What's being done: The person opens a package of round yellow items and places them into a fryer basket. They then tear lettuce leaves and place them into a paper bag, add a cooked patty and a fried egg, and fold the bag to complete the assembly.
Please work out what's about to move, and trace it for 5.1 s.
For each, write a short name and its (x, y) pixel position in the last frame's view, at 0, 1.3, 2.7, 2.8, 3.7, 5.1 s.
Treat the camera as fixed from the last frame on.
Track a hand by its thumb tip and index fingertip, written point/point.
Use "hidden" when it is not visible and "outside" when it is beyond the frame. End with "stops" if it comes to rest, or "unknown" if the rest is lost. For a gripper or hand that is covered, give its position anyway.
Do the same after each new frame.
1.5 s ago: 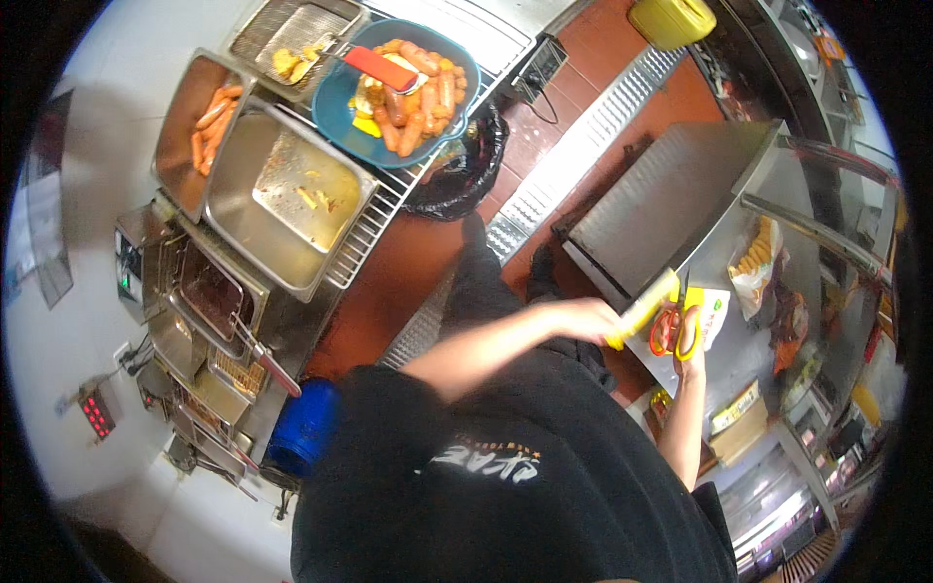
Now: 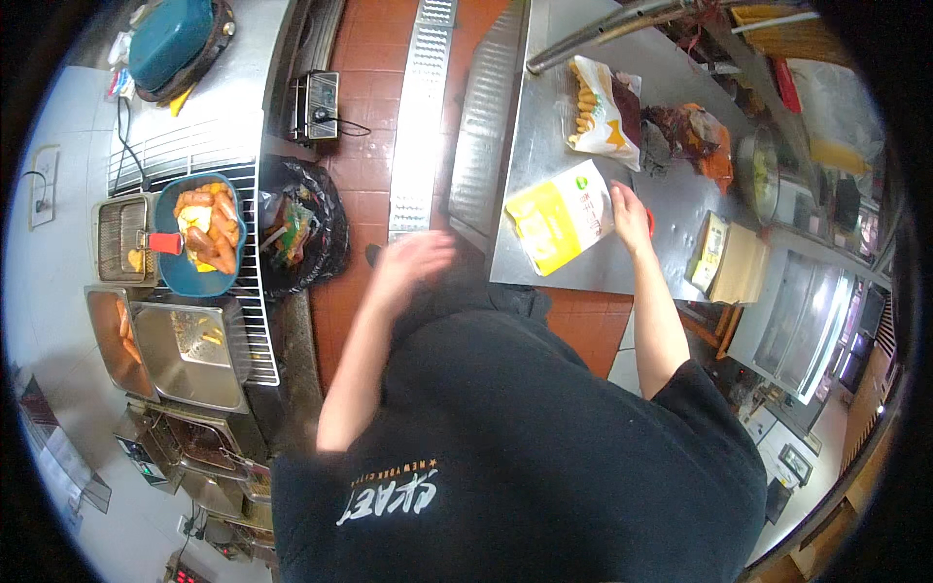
yellow and white food package: (558, 216) (341, 381) hidden hidden hidden hidden
clear molded plastic tray: hidden hidden (306, 403) (286, 409) (168, 417) (177, 478)
round yellow food balls: hidden hidden (306, 403) (286, 409) (168, 417) (198, 481)
fryer basket with handle: (201, 442) (201, 442) (201, 442) (201, 442) (197, 459) (198, 476)
left hand: (426, 238)/(439, 236) (308, 390)/(312, 360) (313, 454)/(314, 420) (294, 459)/(288, 430) (263, 465)/(263, 458) (254, 484)/(256, 476)
right hand: (614, 191)/(614, 184) (338, 374)/(368, 369) (274, 357)/(287, 355) (265, 368)/(262, 363) (152, 412)/(141, 396) (170, 463)/(164, 465)

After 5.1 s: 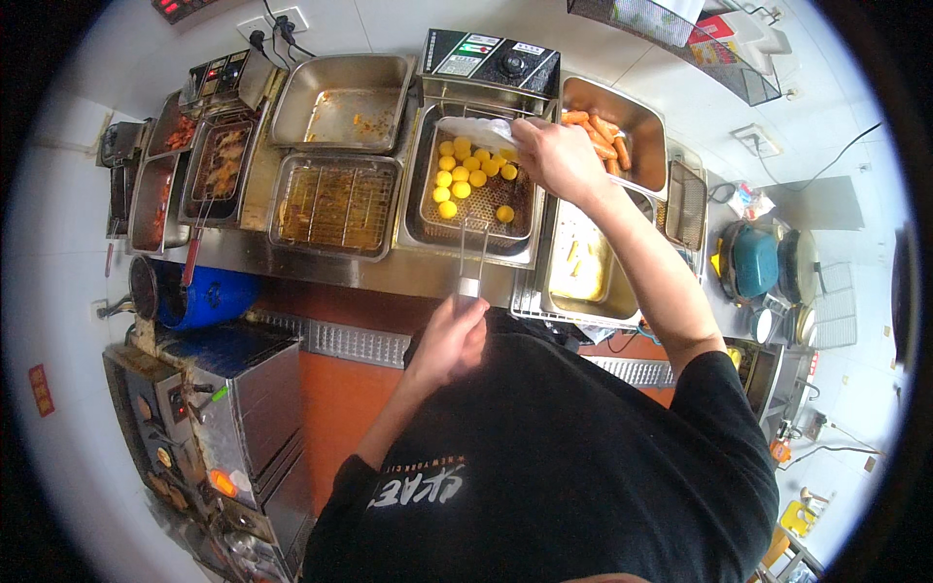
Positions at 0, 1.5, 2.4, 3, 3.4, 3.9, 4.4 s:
clear molded plastic tray: (481, 133) (484, 132) (665, 321) (592, 392) (564, 363) hidden hidden
left hand: (480, 303)/(487, 308) (476, 319)/(483, 320) (453, 293)/(456, 299) (433, 285)/(439, 293) (422, 280)/(424, 301) (447, 290)/(454, 306) (286, 37)/(255, 11)
right hand: (524, 152)/(526, 140) (570, 170)/(572, 151) (673, 352)/(666, 329) (591, 411)/(588, 406) (593, 348)/(582, 351) (566, 378)/(562, 378) (516, 371)/(518, 369)

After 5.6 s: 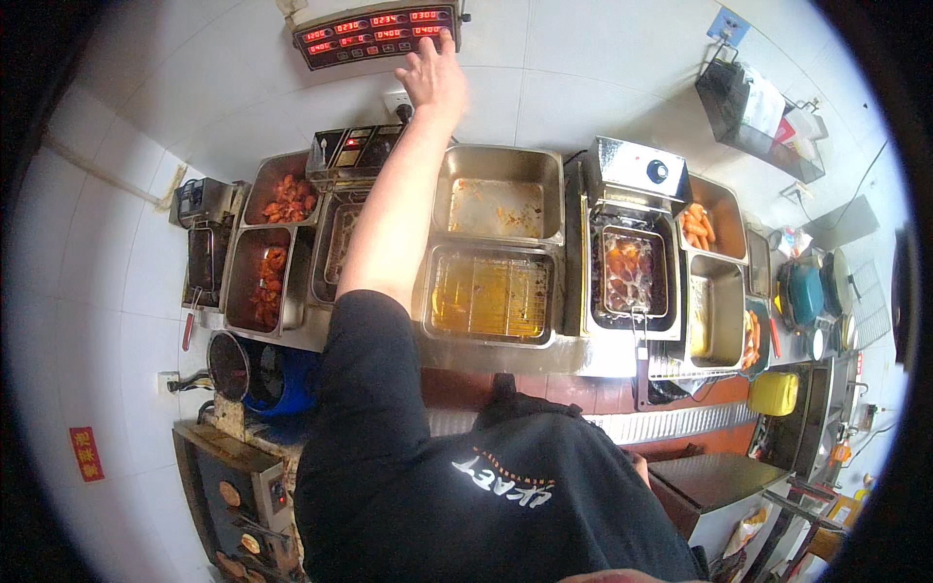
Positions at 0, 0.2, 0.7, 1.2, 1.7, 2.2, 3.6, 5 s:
left hand: (450, 64)/(441, 31) (449, 66)/(439, 29) (509, 134)/(490, 145) (667, 461)/(662, 460) (701, 516)/(703, 512) (726, 530)/(726, 521) outside outside
right hand: (618, 456)/(619, 452) (614, 464)/(614, 462) (597, 489)/(595, 493) (604, 508)/(598, 508) (671, 549)/(654, 548) (587, 568)/(589, 564) outside outside

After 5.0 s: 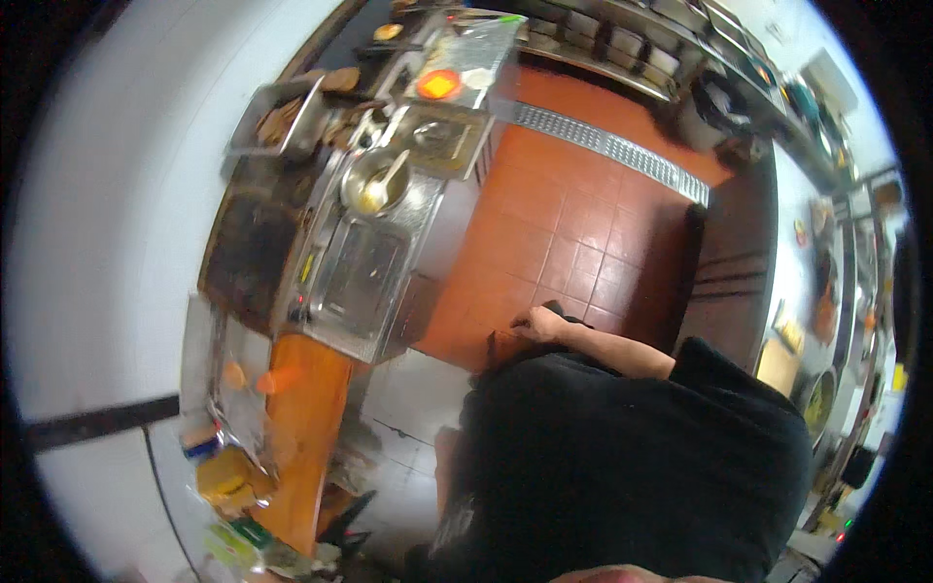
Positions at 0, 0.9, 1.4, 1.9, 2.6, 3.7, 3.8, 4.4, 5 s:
steel pan lid: (439, 140) (439, 140) (439, 140) (402, 120) (425, 46) (255, 108) (256, 111) (245, 104) (163, 324)
steel pan of patties: (280, 120) (280, 120) (280, 120) (280, 120) (280, 120) (273, 121) (274, 122) (263, 108) (193, 322)
left hand: (466, 431)/(458, 433) (668, 237)/(661, 237) (553, 264)/(541, 267) (463, 335)/(464, 338) (358, 231)/(363, 238) (231, 146)/(236, 156) (233, 148)/(236, 158) (221, 142)/(223, 152) (163, 395)/(169, 394)
right hand: (521, 332)/(517, 326) (715, 316)/(711, 317) (652, 214)/(656, 216) (419, 123)/(423, 118) (427, 45)/(423, 44) (270, 70)/(275, 70) (274, 74)/(282, 78) (266, 57)/(272, 62) (165, 230)/(171, 229)

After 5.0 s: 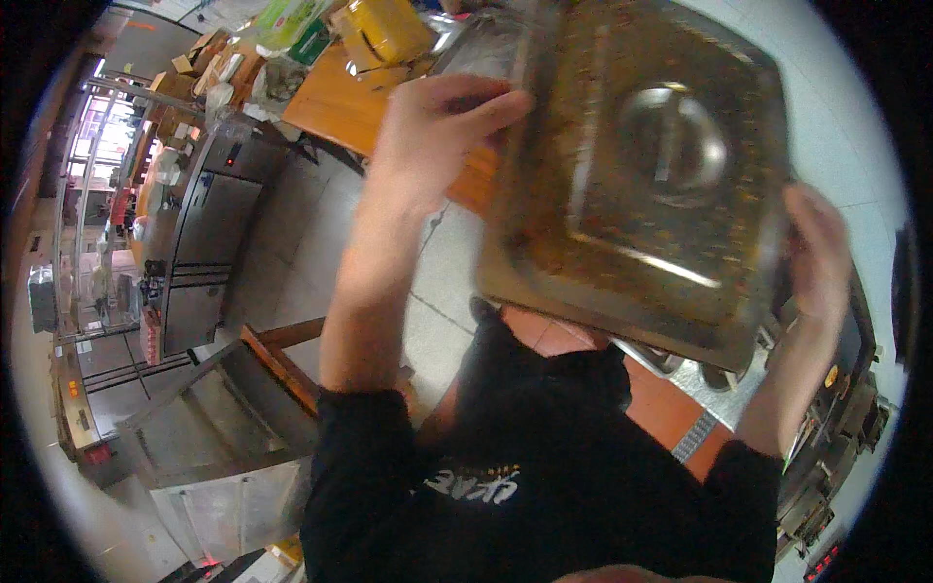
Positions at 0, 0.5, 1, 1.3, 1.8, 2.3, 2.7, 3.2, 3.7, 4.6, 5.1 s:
steel pan lid: (663, 146) (325, 184) (367, 126) (350, 111) (369, 124) (362, 121) stops
steel pan of patties: (641, 182) (331, 200) (370, 138) (350, 121) (371, 133) (363, 129) stops
yellow taped box: (383, 29) (383, 29) (383, 29) (383, 29) (383, 29) (421, 44) (411, 37) outside (344, 31) (281, 71) (296, 68)
open brown cardboard box: hidden (365, 45) (365, 45) (365, 45) (365, 45) (362, 44) (377, 48) (342, 42) (298, 97) (273, 94) (280, 105)
left hand: (522, 103)/(518, 102) (292, 191)/(293, 188) (337, 134)/(339, 131) (325, 122)/(325, 119) (344, 128)/(344, 125) (360, 75)/(352, 76) (383, 52)/(369, 57) (316, 56)/(323, 53) (287, 97)/(294, 91) (256, 109)/(289, 115) (276, 93)/(279, 102)
right hand: (786, 196)/(779, 191) (396, 192)/(395, 200) (414, 147)/(419, 152) (393, 127)/(402, 132) (411, 123)/(426, 116) (454, 45)/(452, 58) (445, 35)/(448, 47) outside (374, 36)/(382, 43) (303, 53)/(305, 44) (301, 76)/(330, 70)

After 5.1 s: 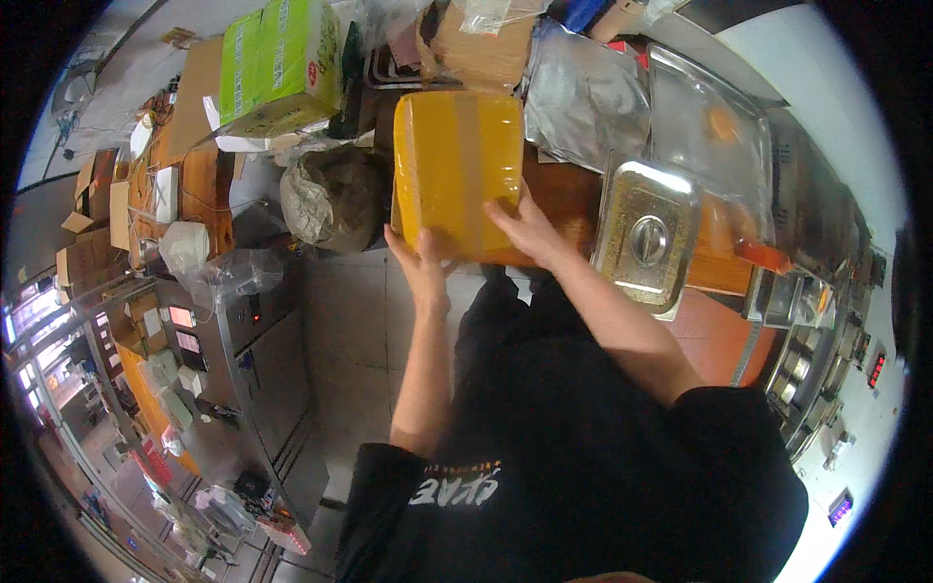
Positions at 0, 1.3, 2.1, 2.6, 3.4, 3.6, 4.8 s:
steel pan lid: (647, 238) (634, 230) (624, 219) (624, 219) hidden hidden hidden
yellow taped box: (459, 172) (466, 150) (466, 150) (466, 150) hidden hidden hidden
open brown cardboard box: (459, 251) (509, 183) (509, 183) hidden hidden hidden hidden
left hand: (420, 227)/(388, 229) (557, 268)/(549, 262) (484, 263)/(492, 268) (685, 325)/(669, 336) (762, 407)/(761, 401) (761, 427)/(762, 420) (709, 513)/(707, 511)
right hand: (487, 190)/(504, 158) (660, 274)/(660, 275) (665, 357)/(663, 359) (672, 428)/(658, 424) (696, 457)/(691, 454) (708, 483)/(705, 479) (662, 541)/(662, 541)

